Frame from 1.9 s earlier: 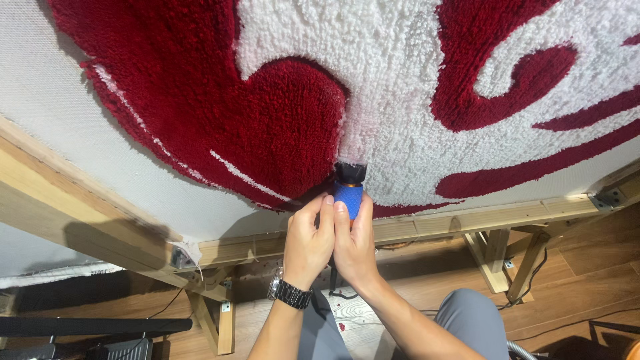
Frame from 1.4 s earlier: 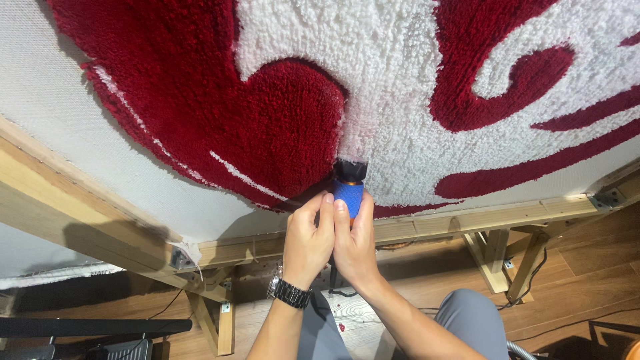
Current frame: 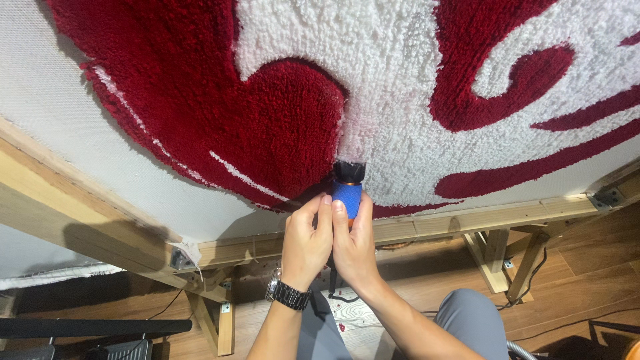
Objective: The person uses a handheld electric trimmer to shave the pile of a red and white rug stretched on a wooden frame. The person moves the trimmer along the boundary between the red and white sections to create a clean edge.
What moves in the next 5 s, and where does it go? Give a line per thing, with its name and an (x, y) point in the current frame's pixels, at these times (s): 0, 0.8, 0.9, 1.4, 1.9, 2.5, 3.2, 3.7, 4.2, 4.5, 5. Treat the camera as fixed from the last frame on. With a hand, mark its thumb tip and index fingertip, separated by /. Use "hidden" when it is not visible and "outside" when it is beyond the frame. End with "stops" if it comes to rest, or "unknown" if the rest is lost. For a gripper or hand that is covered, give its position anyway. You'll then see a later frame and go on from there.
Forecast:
left hand: (325, 200)/(339, 209) (328, 195)/(343, 206) (329, 195)/(346, 206) (327, 208)/(340, 205) (327, 204)/(340, 203) (327, 201)/(340, 197) (329, 205)/(337, 198) (338, 208)/(337, 197) (338, 206)/(332, 196) stops
right hand: (337, 205)/(343, 191) (342, 202)/(346, 186) (342, 200)/(346, 185) (338, 212)/(341, 199) (340, 207)/(340, 197) (341, 203)/(342, 192) (342, 206)/(340, 197) (348, 203)/(342, 198) (352, 203)/(344, 202) (352, 200)/(344, 197) (353, 197)/(345, 196)

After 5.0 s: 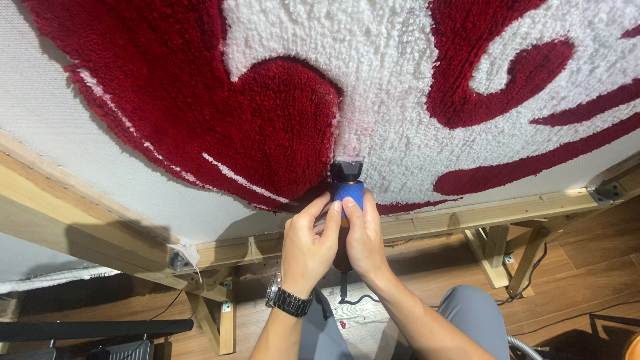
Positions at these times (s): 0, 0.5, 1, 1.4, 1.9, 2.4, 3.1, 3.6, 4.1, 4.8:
electric trimmer with blue grip: (348, 199) (347, 202) (347, 200) (349, 197) (351, 193) (354, 189) (348, 199) (348, 194) (349, 189) (351, 185)
left hand: (338, 203)/(331, 192) (338, 208)/(330, 197) (337, 205)/(330, 194) (338, 203)/(331, 191) (341, 200)/(334, 187) (343, 195)/(336, 183) (339, 203)/(336, 190) (332, 199)/(337, 188) (335, 194)/(338, 182) (338, 191)/(338, 177)
right hand: (350, 197)/(342, 197) (349, 202)/(341, 201) (350, 199)/(343, 199) (351, 197)/(344, 195) (352, 194)/(345, 191) (354, 189)/(347, 185) (346, 200)/(343, 192) (343, 196)/(343, 186) (347, 192)/(345, 181) (349, 187)/(346, 177)

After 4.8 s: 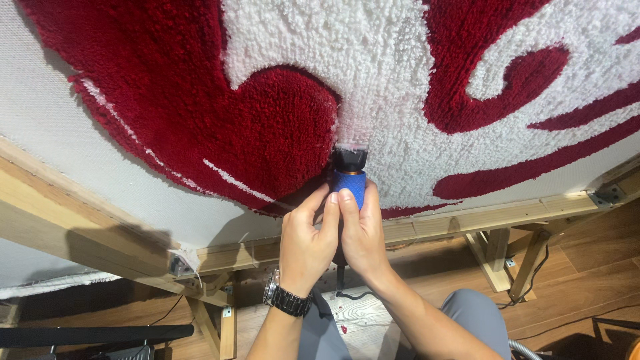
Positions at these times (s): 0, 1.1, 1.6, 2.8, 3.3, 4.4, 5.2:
electric trimmer with blue grip: (349, 190) (353, 180) (358, 175) (358, 185) (361, 176) (393, 228) (393, 235)
left hand: (335, 196)/(336, 182) (340, 188)/(336, 173) (343, 185)/(339, 167) (349, 199)/(339, 182) (352, 192)/(341, 174) (333, 213)/(328, 197) (346, 231)/(336, 218)
right hand: (347, 192)/(344, 181) (352, 183)/(351, 171) (357, 177)/(353, 166) (358, 184)/(352, 181) (363, 175)/(355, 174) (383, 241)/(393, 213) (379, 246)/(393, 222)

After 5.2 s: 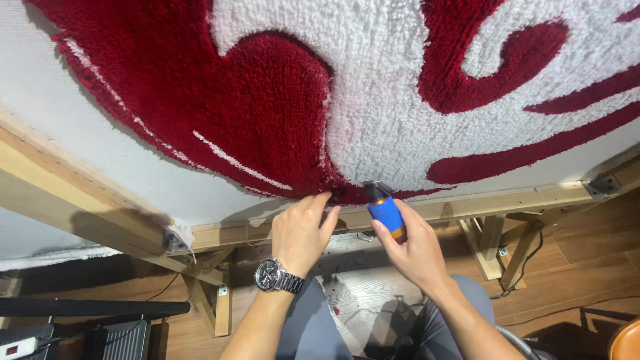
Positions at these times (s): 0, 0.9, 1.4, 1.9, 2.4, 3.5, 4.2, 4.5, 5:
electric trimmer with blue grip: (386, 215) (364, 206) (356, 210) (364, 215) (361, 212) (358, 207) stops
left hand: (339, 209)/(331, 196) (348, 212)/(350, 195) (340, 217)/(348, 196) (351, 222)/(354, 201) (349, 220)/(351, 200) (345, 216)/(346, 194) (347, 218)/(348, 197) (345, 217)/(347, 194) (343, 215)/(344, 193)
right hand: (372, 225)/(387, 202) (364, 203)/(355, 202) (357, 205)/(355, 206) (360, 211)/(361, 209) (358, 209)/(359, 206) (353, 206)/(356, 200) (355, 208)/(359, 202) (353, 207)/(359, 198) (350, 205)/(357, 195)

